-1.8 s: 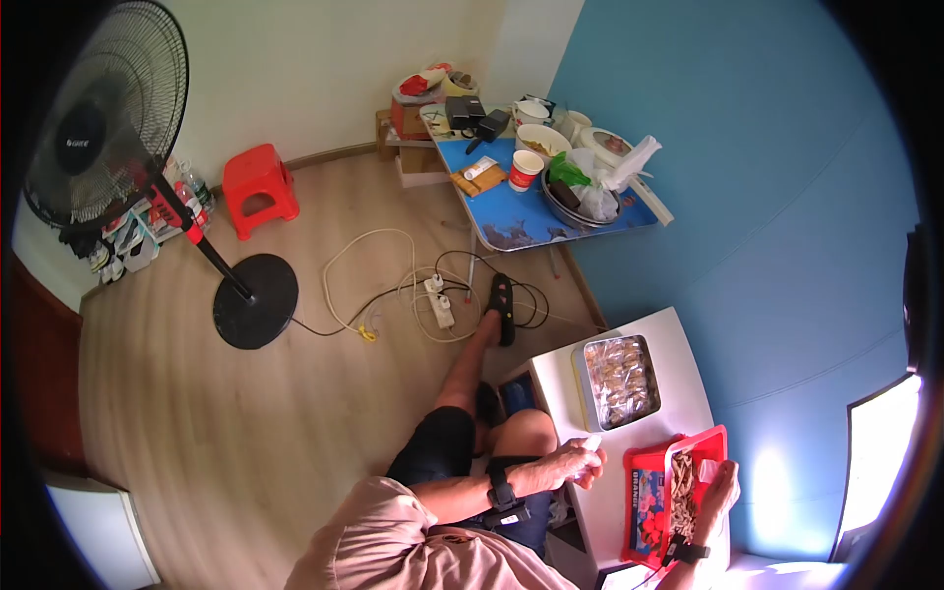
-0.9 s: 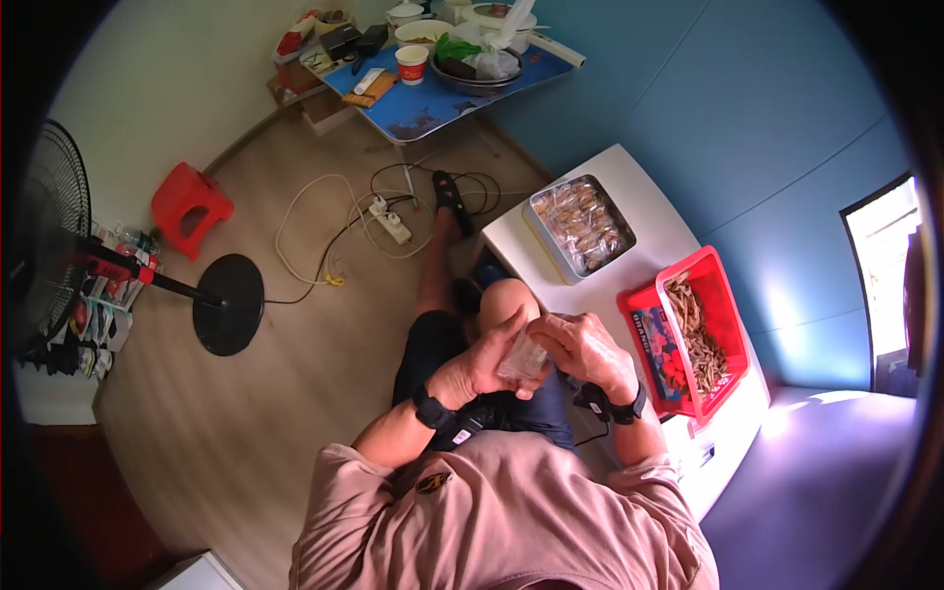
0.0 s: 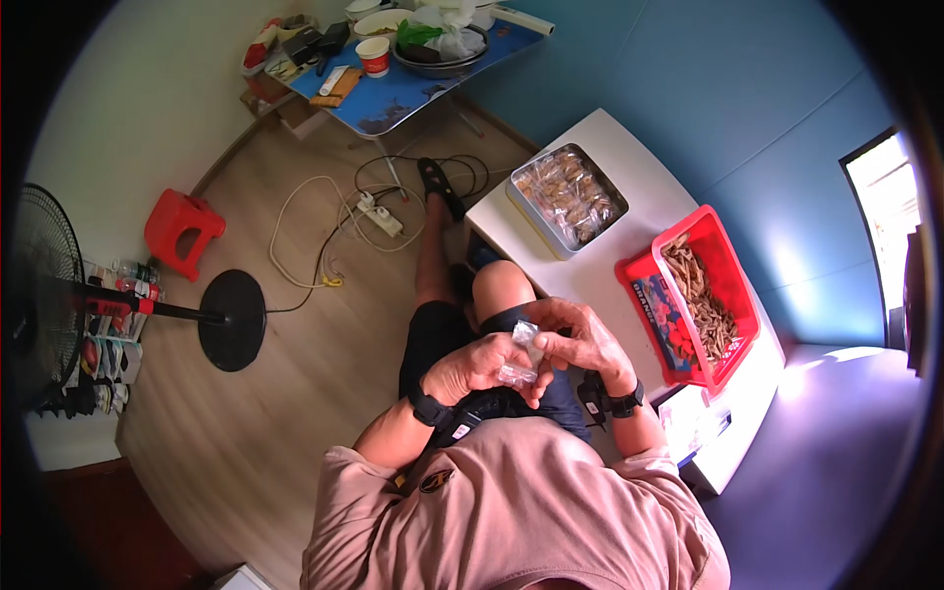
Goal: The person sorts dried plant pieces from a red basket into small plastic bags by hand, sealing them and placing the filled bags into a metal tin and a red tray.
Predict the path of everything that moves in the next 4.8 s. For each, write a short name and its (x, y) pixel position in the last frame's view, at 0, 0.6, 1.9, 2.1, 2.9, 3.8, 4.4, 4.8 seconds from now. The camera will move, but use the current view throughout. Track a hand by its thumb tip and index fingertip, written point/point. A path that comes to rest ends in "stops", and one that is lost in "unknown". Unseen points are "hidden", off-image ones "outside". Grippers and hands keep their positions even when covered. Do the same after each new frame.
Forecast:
bunch of empty clear plastic bags: (516, 370) (515, 378) (514, 348) (499, 335) (448, 289) (493, 319) (509, 329) (507, 332)
small clear plastic bag: (525, 339) (532, 358) hidden hidden hidden hidden hidden hidden
small clear plastic bag: hidden hidden hidden hidden (544, 181) (524, 311) (536, 331) (528, 339)
left hand: (527, 364)/(549, 370) (536, 373)/(547, 384) (525, 354)/(534, 361) (506, 344)/(514, 342) (463, 294)/(465, 293) (518, 316)/(521, 322) (539, 334)/(535, 337) (530, 334)/(528, 342)
right hand: (535, 337)/(529, 317) (526, 339)/(530, 340) (547, 290)/(535, 283) (569, 213)/(561, 200) (553, 188)/(556, 188) (537, 311)/(536, 312) (535, 339)/(545, 343) (530, 343)/(528, 354)

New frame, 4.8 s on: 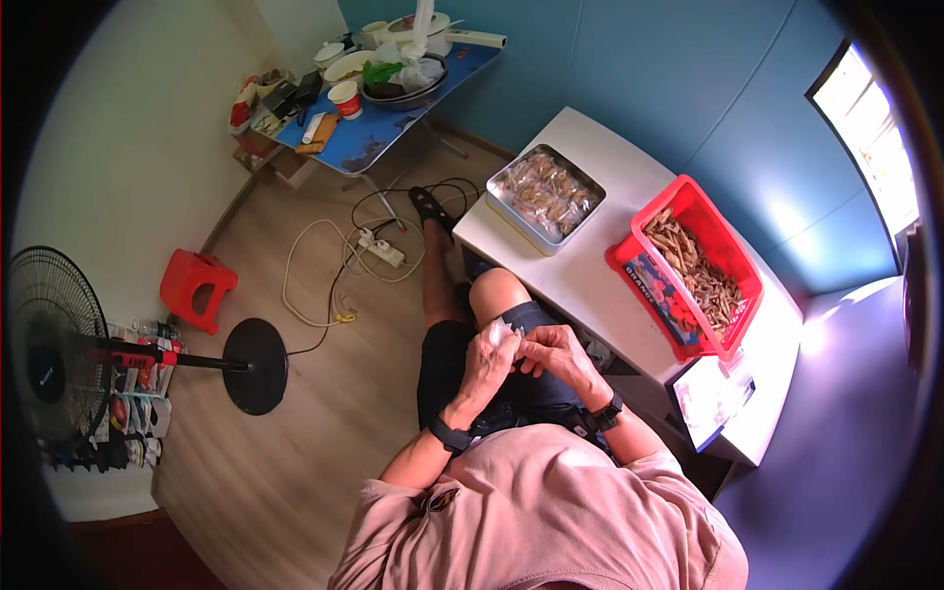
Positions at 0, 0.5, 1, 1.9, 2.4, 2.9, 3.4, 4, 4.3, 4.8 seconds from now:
bunch of empty clear plastic bags: (496, 336) (498, 342) (489, 348) (482, 351) (477, 351) (478, 347) (504, 322) (642, 277) (676, 243) (675, 220)
small clear plastic bag: (518, 341) (519, 342) (514, 346) (505, 348) (503, 343) (502, 339) (548, 327) (675, 298) (705, 268) (713, 231)
left hand: (518, 334)/(519, 343) (528, 341)/(525, 350) (516, 350)/(514, 355) (514, 356)/(504, 355) (494, 351)/(495, 351) (490, 341)/(488, 342) (531, 327)/(535, 326) (667, 290)/(665, 291) (694, 252)/(693, 254) (693, 231)/(695, 227)
right hand: (519, 344)/(520, 355) (521, 345)/(522, 355) (517, 350)/(519, 362) (510, 354)/(511, 363) (505, 353)/(507, 361) (506, 353)/(508, 358) (575, 322)/(563, 318) (694, 291)/(687, 292) (722, 260)/(721, 265) (739, 225)/(738, 233)

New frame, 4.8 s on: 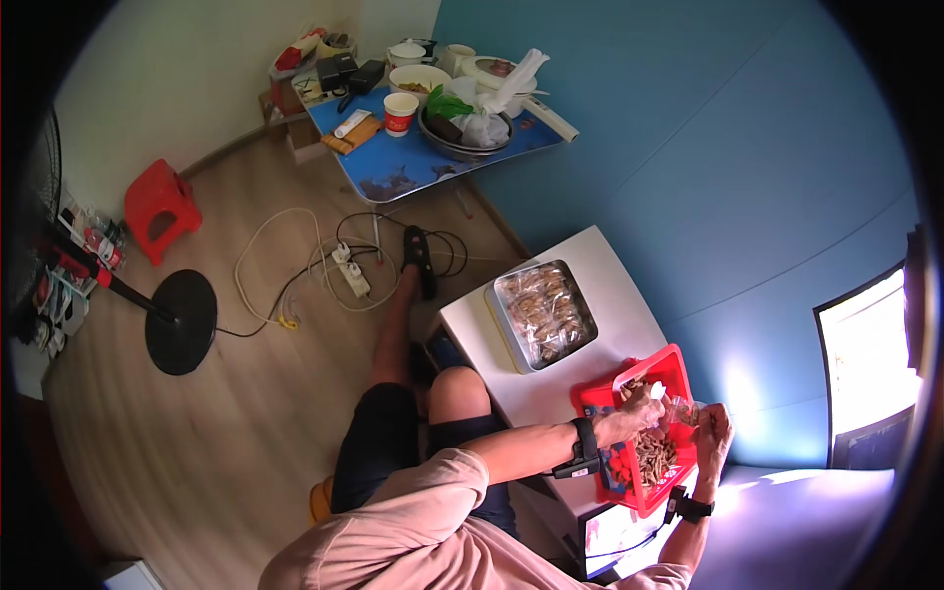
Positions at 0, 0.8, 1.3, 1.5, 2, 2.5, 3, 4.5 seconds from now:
bunch of empty clear plastic bags: (655, 392) (621, 397) (570, 397) (538, 398) (458, 475) (450, 488) (457, 462) (452, 398)
small clear plastic bag: (681, 412) (676, 406) (673, 409) (668, 402) (469, 459) (462, 469) hidden hidden
left hand: (666, 409)/(668, 404) (630, 419)/(636, 416) (590, 411)/(590, 411) (559, 408)/(562, 413) (463, 421)/(496, 461) (468, 483)/(476, 494) (463, 473)/(484, 474) (459, 410)/(461, 415)
right hand: (705, 412)/(702, 419) (695, 392)/(695, 392) (694, 393)/(692, 397) (691, 394)/(687, 403) (484, 454)/(485, 444) (469, 464)/(472, 448) (468, 444)/(472, 440) (557, 350)/(559, 338)

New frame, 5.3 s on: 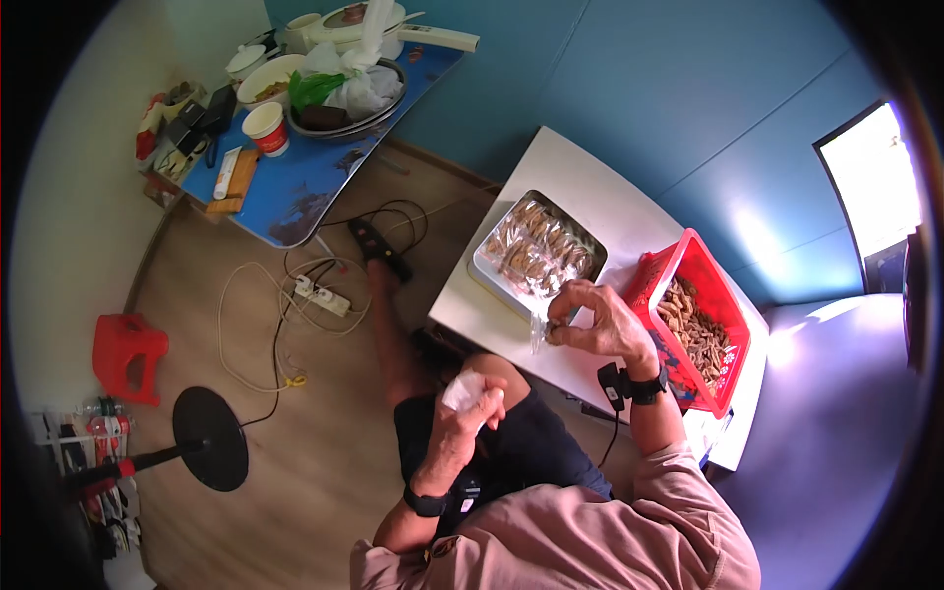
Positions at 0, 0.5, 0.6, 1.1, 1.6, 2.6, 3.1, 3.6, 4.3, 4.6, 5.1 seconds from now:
bunch of empty clear plastic bags: (465, 394) (486, 459) (493, 468) (513, 476) (515, 462) (657, 360) (689, 318) (649, 350) (588, 377) (562, 430) (524, 483)
small clear plastic bag: (541, 329) (525, 448) (527, 458) (539, 470) (549, 463) (691, 379) (725, 329) (702, 321) (706, 329) (615, 423) (526, 460)
left hand: (498, 391)/(502, 388) (522, 456)/(519, 457) (525, 467)/(522, 467) (552, 475)/(544, 476) (544, 461)/(539, 466) (677, 377)/(676, 368) (701, 339)/(704, 330) (669, 361)/(670, 360) (613, 371)/(612, 380) (557, 391)/(587, 424) (541, 466)/(541, 474)
right hand: (556, 337)/(557, 319) (544, 451)/(540, 432) (543, 458)/(539, 436) (546, 477)/(543, 468) (563, 464)/(560, 460) (720, 370)/(711, 369) (745, 320)/(742, 328) (712, 311)/(712, 315) (723, 323)/(719, 326) (623, 415)/(621, 414) (537, 451)/(536, 444)

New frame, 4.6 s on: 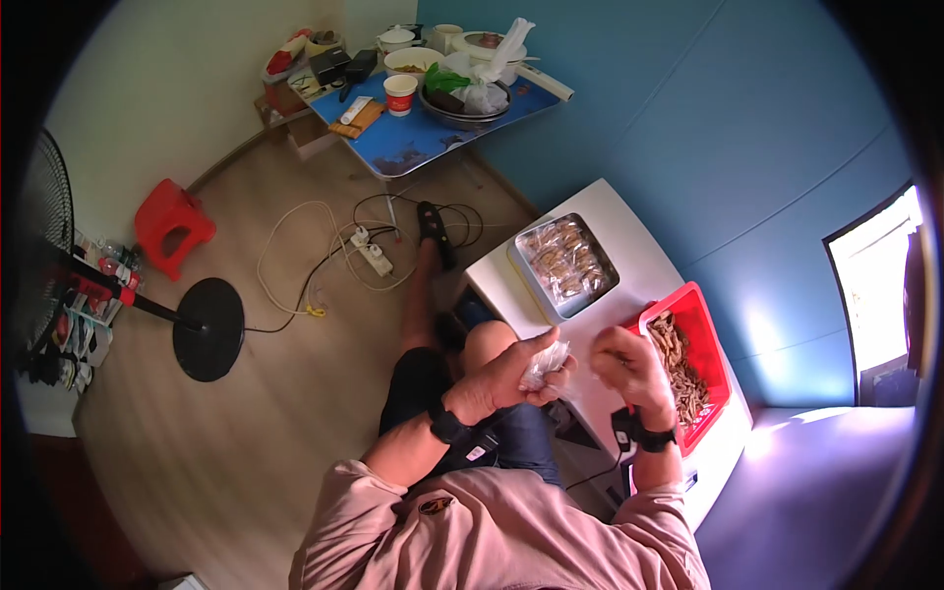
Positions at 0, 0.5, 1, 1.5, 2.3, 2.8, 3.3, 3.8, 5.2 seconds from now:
bunch of empty clear plastic bags: (544, 366) (498, 403) (497, 396) (486, 358) (485, 342) (484, 362) (483, 407) (487, 406) (500, 404)
small clear plastic bag: (590, 363) (507, 378) (502, 378) hidden hidden hidden hidden hidden hidden
small clear plastic bag: hidden hidden hidden (576, 285) (583, 276) (509, 369) (507, 413) (518, 418) (520, 413)
left hand: (550, 327)/(566, 369) (518, 388)/(515, 402) (510, 406)/(527, 406) (494, 381)/(499, 371) (507, 359)/(507, 357) (511, 372)/(512, 371) (505, 419)/(497, 419) (508, 418)/(504, 416) (519, 417)/(514, 419)
right hand: (598, 358)/(596, 355) (519, 372)/(520, 364) (523, 368)/(523, 361) (571, 293)/(581, 278) (586, 288)/(586, 276) (512, 389)/(513, 357) (508, 425)/(509, 418) (523, 423)/(520, 416) (525, 422)/(524, 426)

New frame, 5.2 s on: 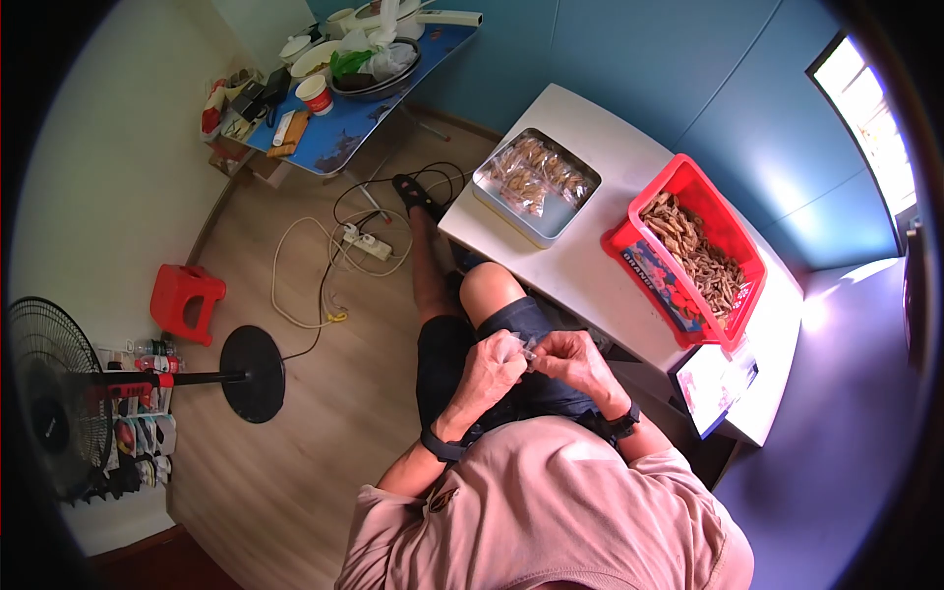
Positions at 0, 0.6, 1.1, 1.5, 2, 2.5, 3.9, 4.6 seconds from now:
bunch of empty clear plastic bags: (503, 350) (520, 328) (619, 260) (590, 254) (539, 283) (493, 358) (479, 296) (463, 280)
small clear plastic bag: (528, 353) (566, 337) (675, 273) (686, 224) (680, 218) (494, 339) hidden hidden
left hand: (527, 357)/(523, 361) (558, 334)/(558, 327) (649, 272)/(648, 268) (613, 262)/(611, 255) (559, 276)/(564, 282) (477, 300)/(524, 332) (489, 308)/(494, 309) (487, 277)/(495, 281)
right hand: (535, 360)/(537, 364) (581, 325)/(577, 325) (695, 260)/(695, 267) (700, 217)/(700, 214) (696, 218)/(692, 220) (506, 325)/(504, 320) (523, 183)/(532, 168) (548, 173)/(552, 178)

